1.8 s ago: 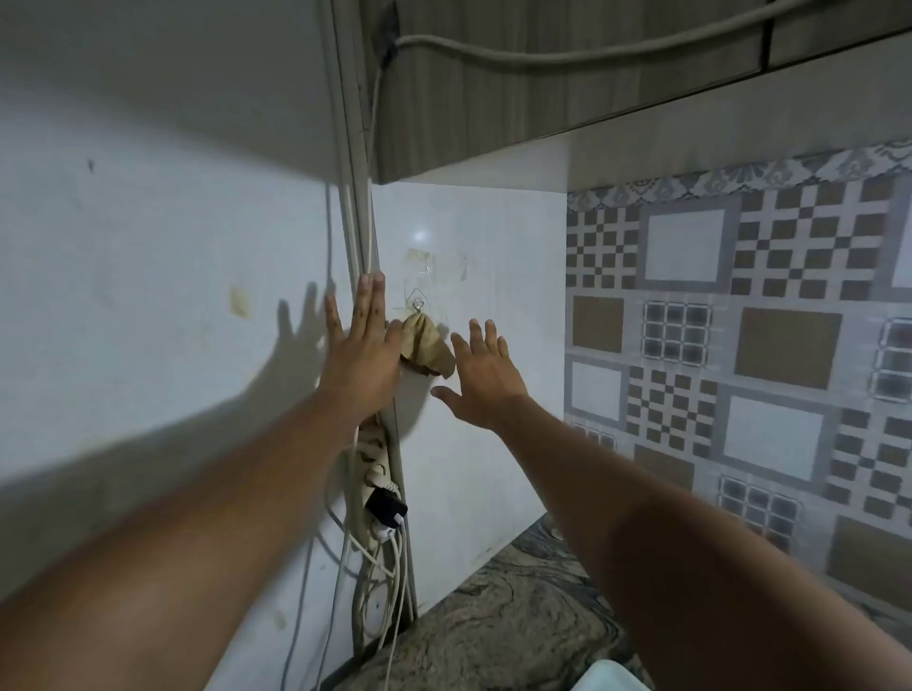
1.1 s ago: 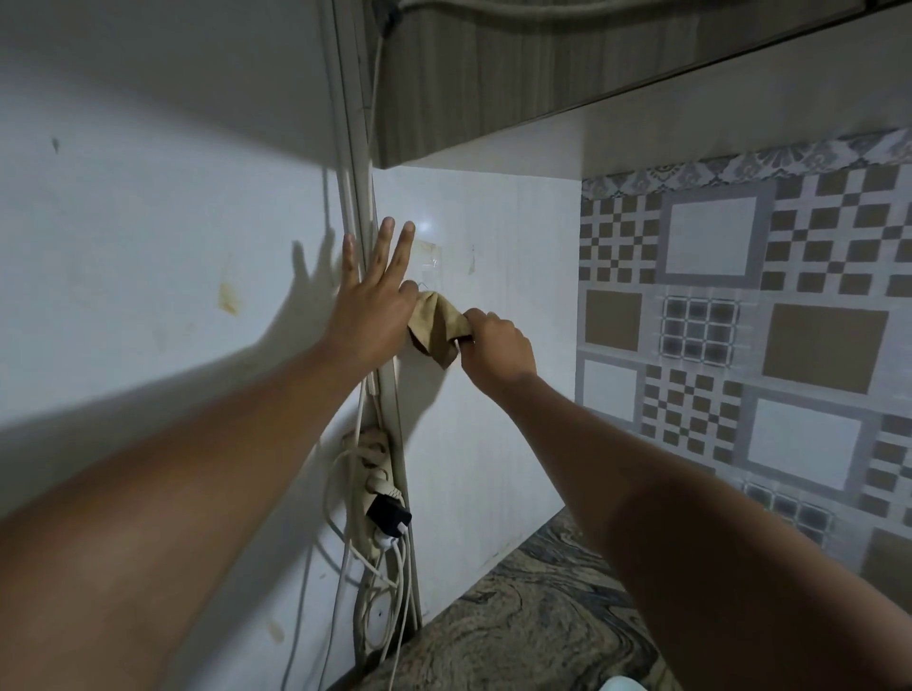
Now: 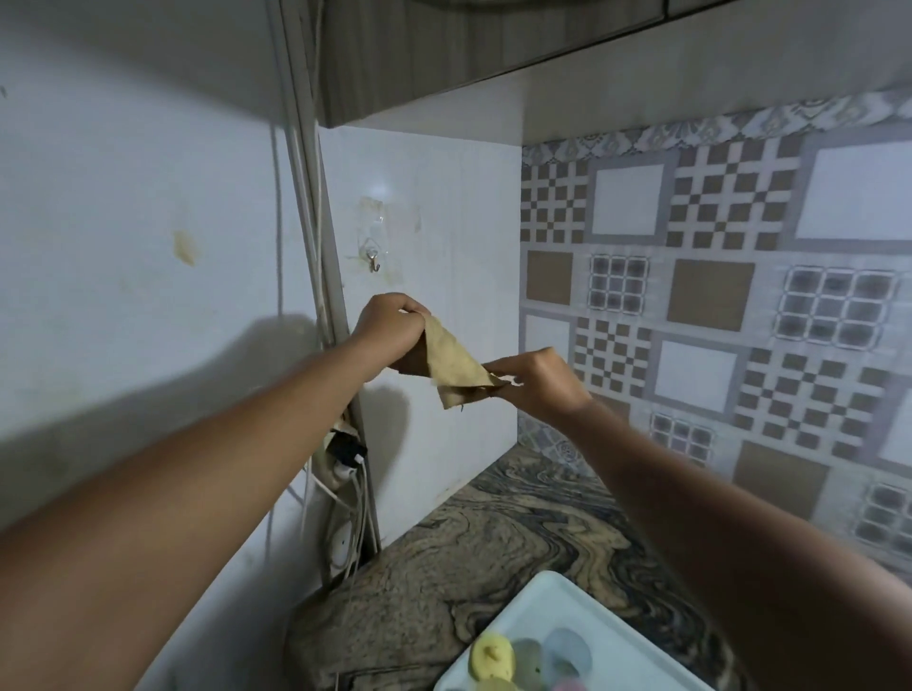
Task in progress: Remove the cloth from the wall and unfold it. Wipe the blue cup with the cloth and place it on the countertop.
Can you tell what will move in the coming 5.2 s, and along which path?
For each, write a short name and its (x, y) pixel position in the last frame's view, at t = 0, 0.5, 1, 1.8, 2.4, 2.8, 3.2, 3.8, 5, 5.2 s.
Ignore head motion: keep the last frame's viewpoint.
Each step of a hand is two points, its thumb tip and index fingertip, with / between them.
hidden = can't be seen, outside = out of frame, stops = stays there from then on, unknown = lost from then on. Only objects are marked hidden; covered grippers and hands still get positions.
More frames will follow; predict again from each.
tan cleaning cloth: (449, 362) (462, 399) (489, 422) (492, 451) (516, 498) (543, 504) (570, 503) (600, 550) (606, 526) (613, 529)
translucent blue cup: (566, 657) (566, 657) (566, 657) (566, 657) (566, 657) (566, 657) (566, 657) (566, 657) (580, 546) (581, 536)
left hand: (408, 321)/(433, 317) (424, 343)/(436, 351) (444, 399)/(450, 412) (460, 412)/(474, 428) (501, 486)/(471, 435) (527, 487)/(527, 491) (557, 503)/(567, 501) (526, 602)/(565, 600) (569, 528)/(573, 516) (580, 590)/(572, 489)
right hand: (489, 386)/(477, 365) (513, 406)/(504, 402) (550, 371)/(550, 397) (534, 418)/(528, 412) (558, 478)/(558, 473) (573, 479)/(585, 510) (583, 474)/(548, 514) (593, 526)/(597, 539) (615, 514)/(592, 526) (620, 497)/(592, 508)

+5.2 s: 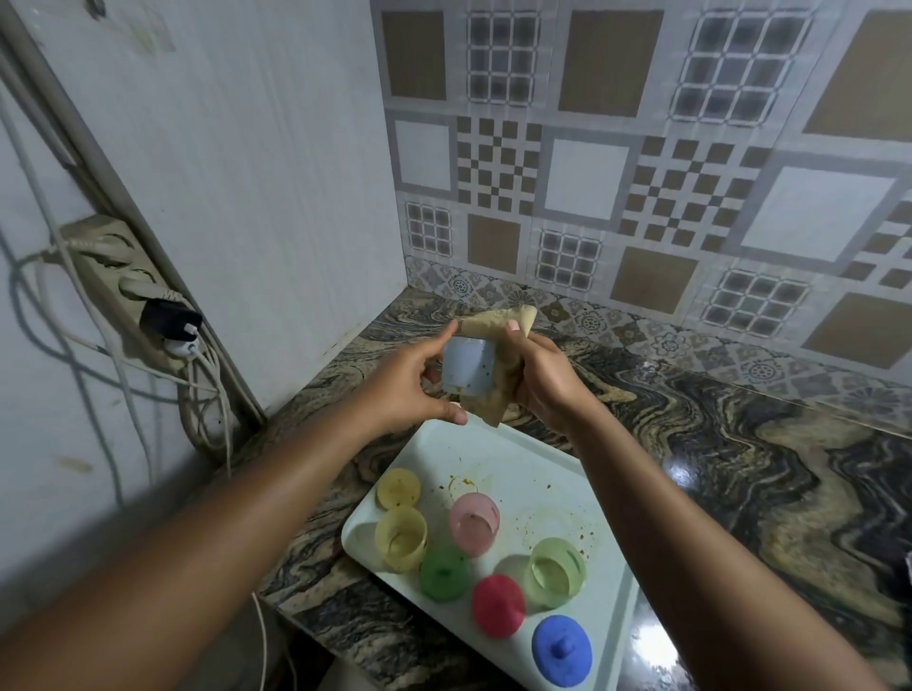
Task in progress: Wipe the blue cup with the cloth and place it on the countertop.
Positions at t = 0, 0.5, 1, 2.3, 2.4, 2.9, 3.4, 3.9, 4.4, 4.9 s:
tan cleaning cloth: (499, 353) (470, 338) (468, 377) (445, 360) (444, 375) (473, 299) (422, 318) (448, 376) (492, 339) (446, 321)
translucent blue cup: (467, 366) (444, 342) (421, 329) (410, 311) (405, 308) (426, 337) (418, 339) (409, 321) (416, 336) (426, 342)
left hand: (468, 417)/(455, 320) (451, 369)/(440, 316) (419, 368)/(411, 304) (414, 355)/(389, 294) (415, 347)/(382, 290) (432, 378)/(407, 317) (435, 368)/(412, 316) (419, 367)/(394, 292) (421, 376)/(397, 306) (431, 378)/(406, 311)
right hand: (505, 319)/(477, 336) (466, 331)/(452, 313) (487, 364)/(477, 407) (461, 375)/(439, 349) (466, 383)/(443, 366) (475, 303)/(461, 334) (432, 354)/(418, 309) (465, 384)/(439, 356) (527, 322)/(487, 345) (450, 332)/(433, 316)

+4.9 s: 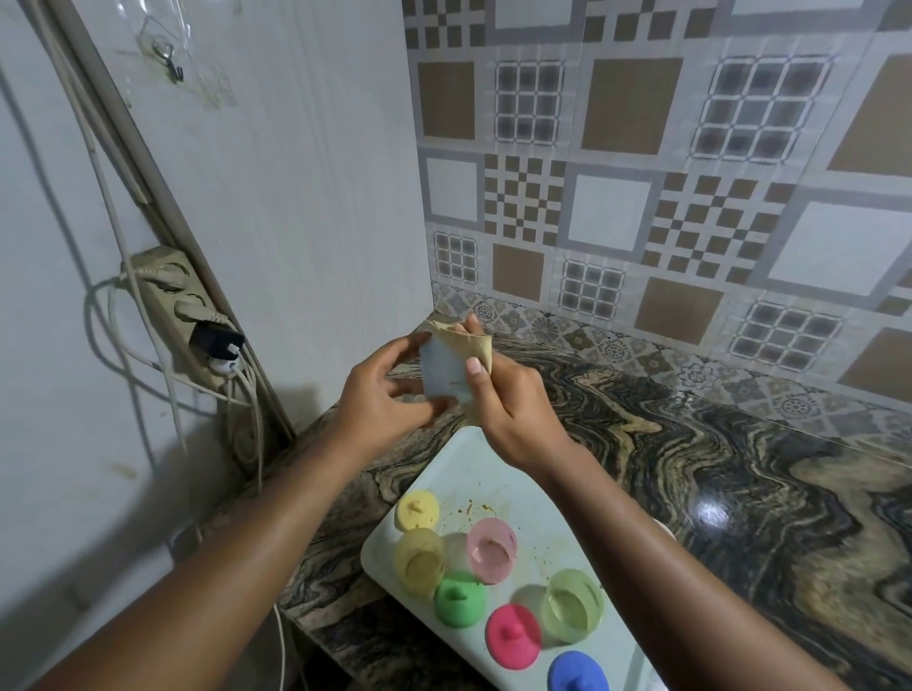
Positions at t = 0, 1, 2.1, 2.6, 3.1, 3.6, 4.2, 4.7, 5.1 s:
tan cleaning cloth: (467, 348) (507, 359) (447, 385) (489, 327) (429, 323) (454, 382) (485, 328) (442, 322) (450, 340)
translucent blue cup: (447, 368) (427, 350) (413, 332) (421, 343) (428, 344) (420, 335) (435, 340) (432, 328) (436, 320)
left hand: (452, 402)/(430, 337) (431, 391)/(408, 315) (412, 377)/(390, 317) (424, 384)/(401, 322) (436, 375)/(417, 317) (429, 375)/(402, 306) (436, 381)/(414, 298) (447, 360)/(417, 285) (444, 364)/(416, 284)
right hand: (470, 359)/(455, 342) (528, 349)/(503, 381) (467, 405)/(447, 373) (513, 323)/(485, 318) (444, 351)/(428, 316) (468, 402)/(446, 369) (506, 322)/(475, 291) (457, 363)/(438, 319) (475, 373)/(450, 337)

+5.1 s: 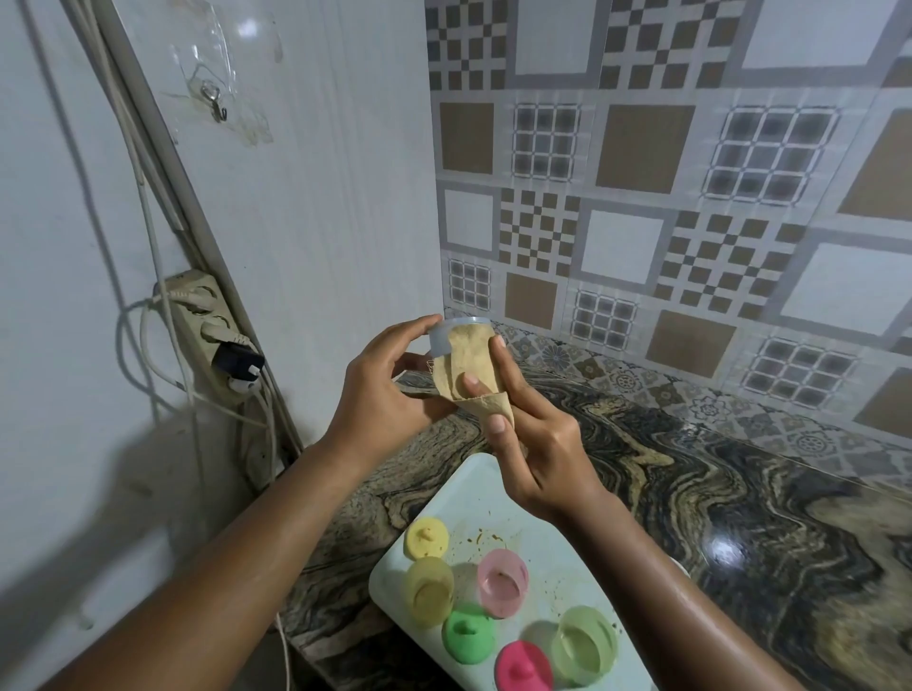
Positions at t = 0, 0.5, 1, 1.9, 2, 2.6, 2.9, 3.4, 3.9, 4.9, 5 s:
tan cleaning cloth: (470, 370) (515, 377) (480, 331) (525, 404) (532, 387) (465, 356) (497, 413) (523, 347) (459, 353) (504, 366) (501, 357)
translucent blue cup: (456, 350) (451, 356) (461, 364) (450, 355) (456, 359) (450, 351) (445, 346) (465, 354) (446, 346) (461, 364) (469, 365)
left hand: (463, 394)/(438, 315) (458, 400)/(434, 326) (468, 402)/(443, 331) (452, 397)/(432, 315) (458, 402)/(435, 320) (460, 390)/(432, 316) (447, 389)/(425, 314) (464, 398)/(447, 316) (463, 387)/(431, 310) (462, 408)/(443, 331) (470, 409)/(450, 330)
right hand: (494, 404)/(470, 367) (535, 389)/(517, 354) (494, 345)/(479, 310) (567, 388)/(520, 400) (574, 373)/(524, 379) (484, 393)/(464, 358) (522, 407)/(490, 387) (550, 336)/(510, 344) (478, 391)/(455, 354) (524, 344)/(498, 392) (517, 348)/(503, 404)

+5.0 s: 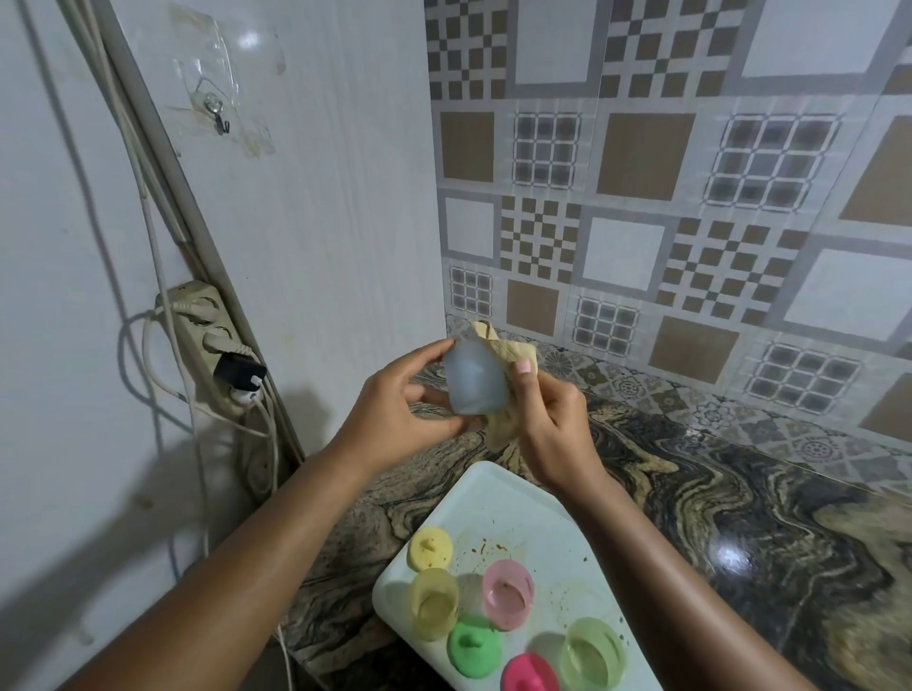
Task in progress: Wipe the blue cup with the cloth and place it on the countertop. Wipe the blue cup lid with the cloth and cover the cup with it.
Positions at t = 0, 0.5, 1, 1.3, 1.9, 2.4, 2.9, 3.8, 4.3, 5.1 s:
tan cleaning cloth: (506, 368) (500, 405) (465, 421) (458, 426) (453, 426) (512, 461) outside outside outside (560, 553)
translucent blue cup: (475, 376) (459, 409) (432, 428) (422, 444) stops
blue cup lid: outside outside outside outside outside outside outside outside outside (507, 541)
left hand: (476, 420)/(455, 340) (446, 411)/(449, 406) (423, 437)/(430, 434) (413, 449)/(423, 442) (421, 456)/(422, 443) (461, 455)/(454, 430) outside/(563, 666) outside outside (493, 557)/(507, 548)
right hand: (522, 359)/(508, 415) (512, 380)/(507, 430) (472, 404)/(466, 427) (459, 407)/(452, 422) (455, 409)/(454, 432) (515, 436)/(509, 467) (643, 685)/(595, 680) outside outside (579, 524)/(537, 546)

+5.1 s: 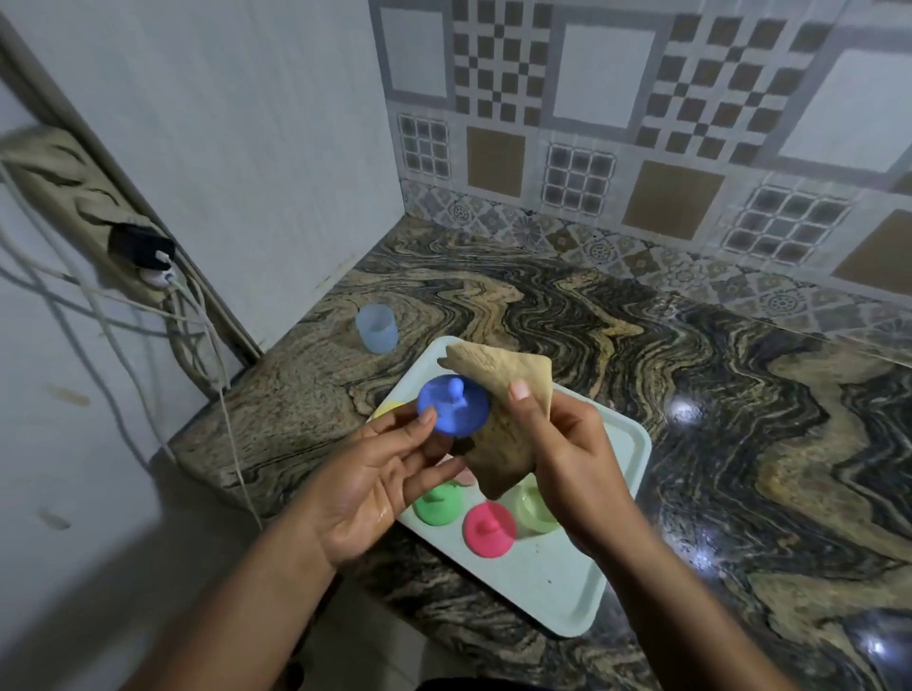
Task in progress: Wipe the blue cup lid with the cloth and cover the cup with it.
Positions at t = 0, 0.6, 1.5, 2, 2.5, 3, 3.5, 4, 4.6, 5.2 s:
tan cleaning cloth: (503, 410) (440, 372) (462, 406) (457, 383) (476, 406) (463, 397) (483, 423) (466, 400) (494, 388) (452, 405)
blue cup lid: (453, 405) (443, 400) (427, 394) (426, 403) (429, 390) (431, 405) (429, 398) (418, 388) (426, 394) (416, 393)
left hand: (434, 420)/(451, 411) (399, 395)/(424, 374) (430, 416)/(416, 359) (412, 421)/(419, 370) (408, 407)/(406, 360) (409, 420)/(423, 375) (399, 393)/(398, 372) (406, 407)/(401, 364) (395, 406)/(398, 380) (408, 411)/(401, 362)
right hand: (524, 380)/(481, 406) (440, 432)/(434, 374) (468, 398)/(449, 437) (468, 415)/(453, 373) (478, 405)/(468, 440) (471, 435)/(456, 387) (494, 413)/(490, 459) (472, 428)/(445, 400) (503, 374)/(498, 421) (457, 441)/(445, 387)

